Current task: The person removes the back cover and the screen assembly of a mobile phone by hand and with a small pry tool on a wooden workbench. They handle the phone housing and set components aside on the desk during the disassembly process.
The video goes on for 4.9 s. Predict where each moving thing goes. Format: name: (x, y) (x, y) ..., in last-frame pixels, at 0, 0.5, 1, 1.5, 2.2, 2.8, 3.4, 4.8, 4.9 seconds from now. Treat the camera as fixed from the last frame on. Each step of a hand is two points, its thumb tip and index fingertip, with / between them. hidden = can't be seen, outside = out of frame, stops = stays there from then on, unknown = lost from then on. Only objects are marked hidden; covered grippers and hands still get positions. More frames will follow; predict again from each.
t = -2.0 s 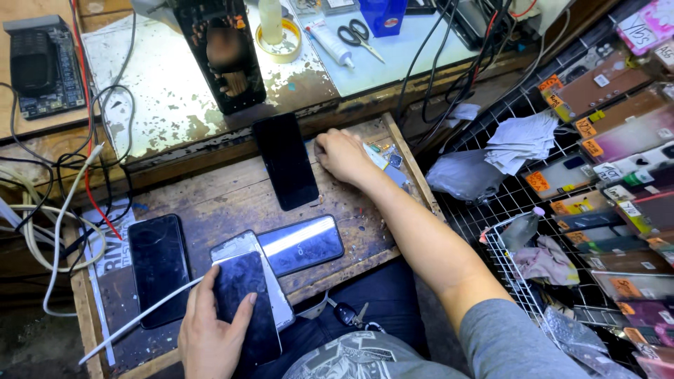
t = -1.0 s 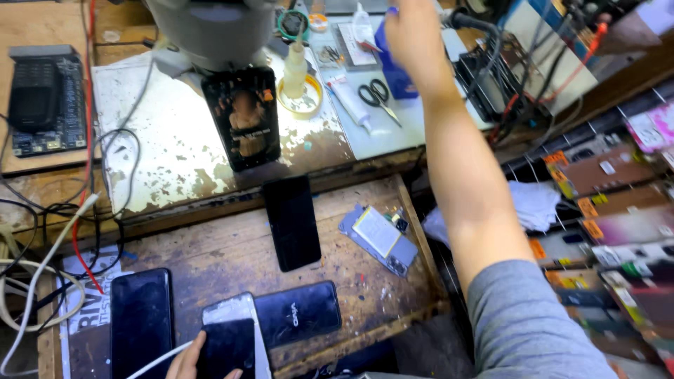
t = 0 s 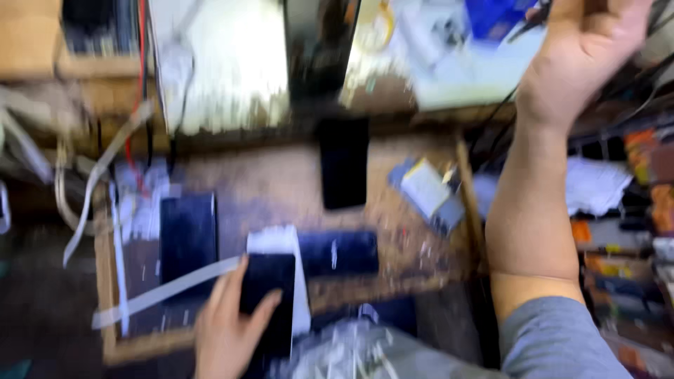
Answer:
opened phone with loose black screen on silver frame: (274, 290) (288, 293) (280, 288) (281, 285) (284, 288) stops
metal tweezers: hidden (390, 318) (350, 346) (352, 350) (351, 356) (353, 353) (348, 342) (335, 309) (335, 309)
left hand: (280, 295)/(244, 255) (288, 301)/(262, 267) (285, 291)/(256, 258) (286, 294)/(259, 262) (287, 291)/(260, 258) (288, 291)/(261, 258) (289, 294)/(261, 259) (294, 292)/(261, 248) (297, 290)/(264, 244)

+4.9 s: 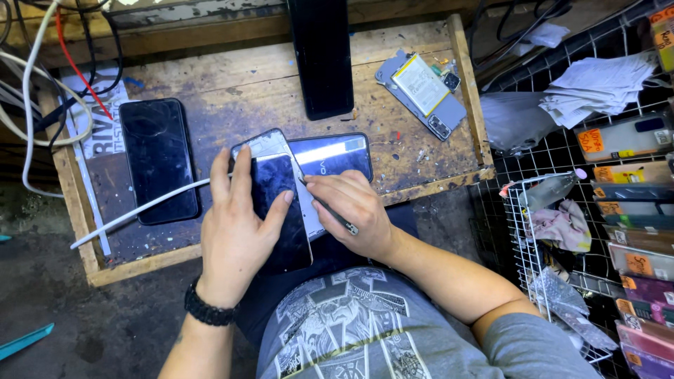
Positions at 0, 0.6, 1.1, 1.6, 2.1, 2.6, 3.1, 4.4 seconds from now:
metal tweezers: (330, 208) (330, 200) (338, 209) (328, 203) (326, 206) (326, 207) (322, 206) (316, 214)
right hand: (317, 204)/(311, 186) (315, 196)/(309, 180) (323, 207)/(316, 191) (316, 195)/(309, 182) (313, 201)/(308, 188) (310, 197)/(307, 187) (304, 196)/(303, 185) (300, 203)/(299, 193)

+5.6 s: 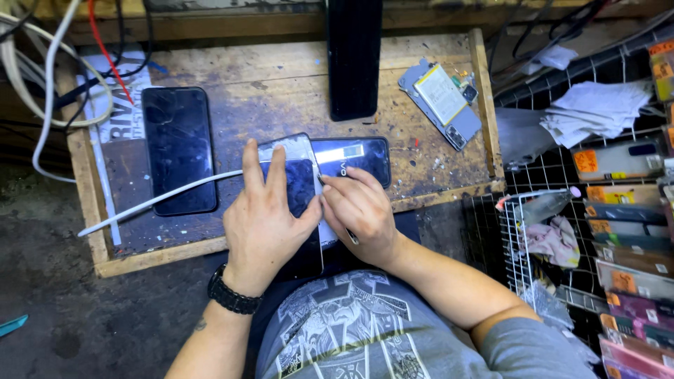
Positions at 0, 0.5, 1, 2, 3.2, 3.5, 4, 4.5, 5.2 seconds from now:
opened phone with loose black screen on silver frame: (295, 200) (295, 198) (293, 196) (297, 208) (298, 215) (297, 218) (290, 223) (275, 229) (276, 234)
metal tweezers: (339, 216) (336, 182) (334, 161) (336, 152) (354, 174) (353, 178) (399, 171) (360, 170) (379, 181)
vivo phone with lit screen: (343, 161) (343, 161) (343, 161) (343, 161) (343, 161) (343, 161) (347, 167) (306, 154) (278, 127)
left hand: (316, 197)/(276, 146) (316, 198)/(276, 147) (315, 198)/(274, 147) (312, 213)/(280, 154) (313, 226)/(287, 166) (312, 230)/(288, 168) (303, 238)/(284, 174) (287, 245)/(268, 183) (289, 250)/(274, 187)
right hand: (322, 199)/(322, 185) (318, 172)/(318, 160) (320, 160)/(314, 149) (323, 157)/(314, 146) (340, 176)/(331, 167) (336, 179)/(328, 171) (383, 180)/(384, 152) (333, 199)/(357, 143) (355, 176)/(367, 157)

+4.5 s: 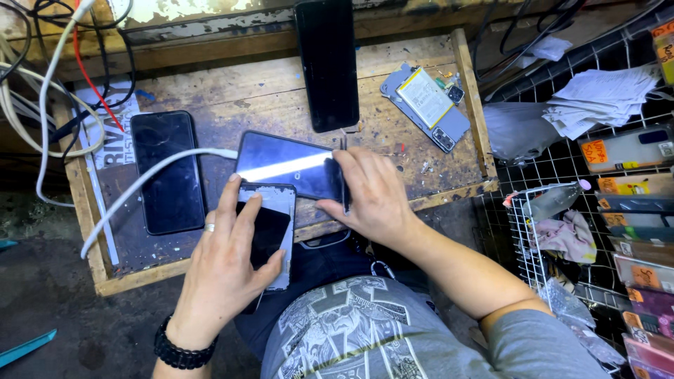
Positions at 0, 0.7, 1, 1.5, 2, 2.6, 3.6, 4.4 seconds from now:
opened phone with loose black screen on silver frame: (265, 240) (266, 245) (320, 222) (355, 216) (356, 219) (351, 219) stops
metal tweezers: (344, 177) (363, 187) (402, 201) (424, 217) (419, 213) (413, 213) stops
vivo phone with lit screen: (290, 166) (267, 142) stops
left hand: (279, 255)/(255, 197) (281, 259)/(261, 200) (322, 246)/(326, 187) (359, 230)/(370, 184) (371, 234)/(371, 188) (368, 234)/(369, 189) stops
right hand: (322, 207)/(338, 151) (340, 184)/(349, 165) (386, 188)/(391, 170) (406, 208)/(412, 198) (402, 206)/(404, 197) (397, 206)/(399, 196) (395, 207)/(396, 197) (393, 201)/(394, 191)

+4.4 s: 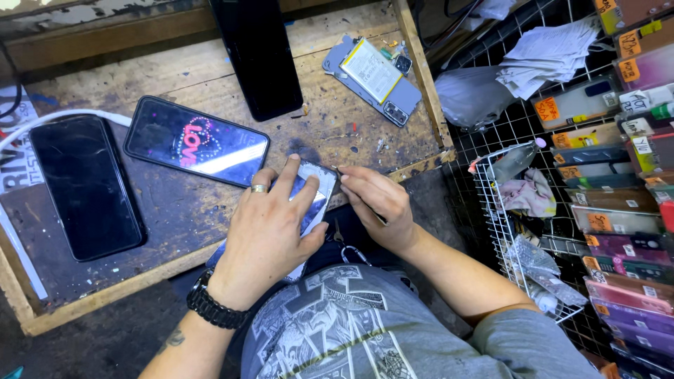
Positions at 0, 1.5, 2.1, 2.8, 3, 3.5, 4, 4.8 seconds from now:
opened phone with loose black screen on silver frame: (300, 216) (301, 202) (296, 200) (295, 203) (297, 202) (292, 203) stops
metal tweezers: (363, 201) (422, 191) (375, 190) (369, 175) (367, 175) (361, 175) (351, 173) (356, 176)
left hand: (321, 227)/(314, 177) (327, 216)/(319, 163) (330, 214)/(329, 173) (332, 214)/(321, 186) (332, 215)/(325, 181) (331, 216)/(326, 175) (329, 216)/(324, 177) (328, 217)/(322, 180)
right hand: (346, 187)/(345, 177) (394, 185)/(393, 171) (353, 197)/(348, 185) (351, 173)/(352, 161) (346, 171)/(346, 162) (342, 171)/(341, 163) (329, 170)/(329, 160) (339, 173)/(337, 163)

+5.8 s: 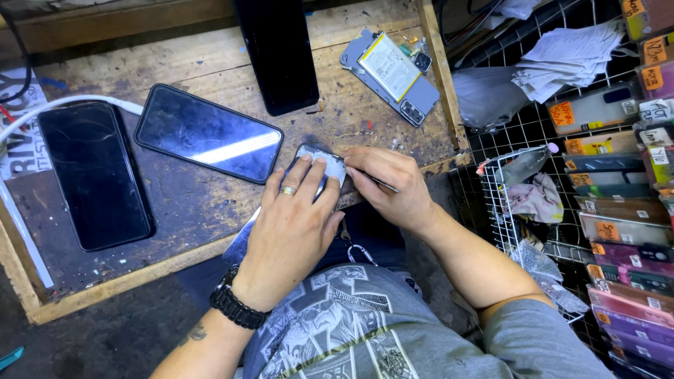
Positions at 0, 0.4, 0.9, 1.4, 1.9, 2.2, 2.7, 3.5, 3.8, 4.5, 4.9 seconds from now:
metal tweezers: (371, 177) (369, 174) (372, 175) (367, 174) (366, 176) (363, 174) (355, 172) (355, 175) (356, 173) (359, 177) (350, 177)
right hand: (352, 172)/(350, 162) (351, 170)/(349, 160) (351, 170)/(350, 161) (346, 169)/(344, 159) (350, 170)/(349, 160) (344, 168)/(343, 159) (336, 166)/(335, 156) stops

